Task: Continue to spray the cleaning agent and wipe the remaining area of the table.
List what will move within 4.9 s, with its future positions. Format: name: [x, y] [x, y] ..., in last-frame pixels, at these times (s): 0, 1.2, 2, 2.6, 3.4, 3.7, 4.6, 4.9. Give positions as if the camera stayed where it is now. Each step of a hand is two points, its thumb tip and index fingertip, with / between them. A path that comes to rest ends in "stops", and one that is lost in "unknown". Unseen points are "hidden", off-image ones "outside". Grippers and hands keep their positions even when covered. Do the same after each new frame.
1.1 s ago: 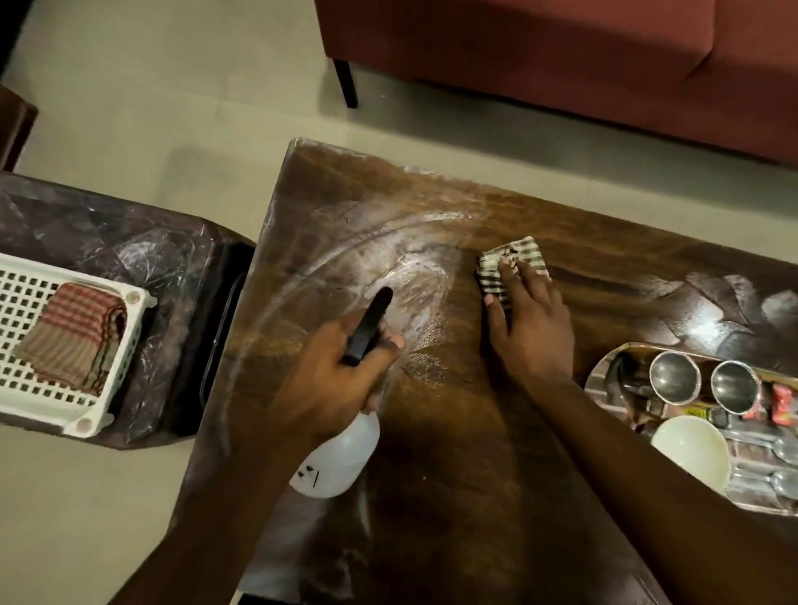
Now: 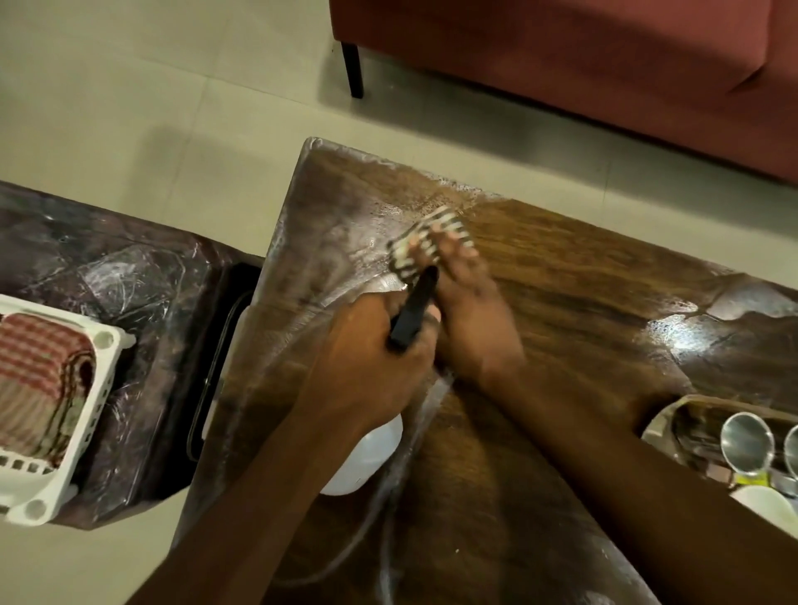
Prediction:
white spray bottle with black nozzle: [374, 412] [249, 439] [231, 522] outside outside outside outside outside
green and white checkered cloth: [430, 246] [294, 181] [313, 345] [386, 466] [264, 485] [288, 240] [311, 560] outside
left hand: [428, 308]/[408, 346] [299, 322]/[293, 347] [303, 400]/[288, 442] [350, 522]/[325, 572] [239, 582]/[233, 603] [223, 579]/outside outside outside
right hand: [422, 303]/[412, 262] [303, 203]/[288, 163] [341, 416]/[313, 379] [391, 553]/[365, 504] [311, 498]/[265, 474] [279, 282]/[272, 230] outside/[303, 597] outside

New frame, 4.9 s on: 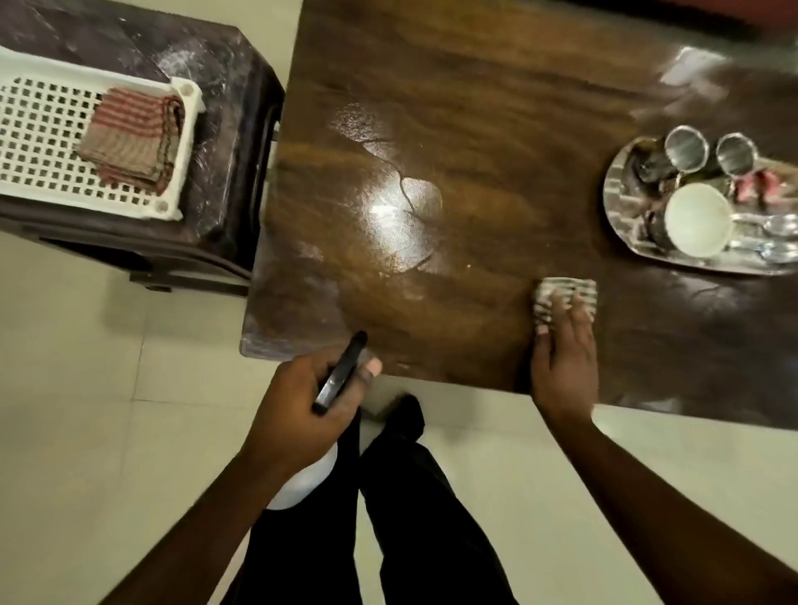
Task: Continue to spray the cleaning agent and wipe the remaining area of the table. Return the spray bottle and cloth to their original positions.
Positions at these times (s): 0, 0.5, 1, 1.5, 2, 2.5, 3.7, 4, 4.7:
white spray bottle with black nozzle: [314, 443] [296, 460] [229, 456] [196, 459] [194, 436] [219, 417] outside outside outside
green and white checkered cloth: [565, 303] [388, 343] [291, 325] [292, 290] [273, 199] [477, 292] [42, 284] outside [77, 85]
left hand: [375, 363]/[348, 398] [346, 404]/[326, 432] [279, 404]/[252, 436] [248, 401]/[226, 431] [236, 376]/[223, 404] [267, 364]/[263, 373] unknown
right hand: [544, 330]/[556, 295] [415, 381]/[395, 345] [301, 373]/[281, 330] [286, 350]/[273, 308] [275, 242]/[261, 200] [469, 326]/[476, 288] outside/[65, 236] outside [76, 94]/[95, 86]

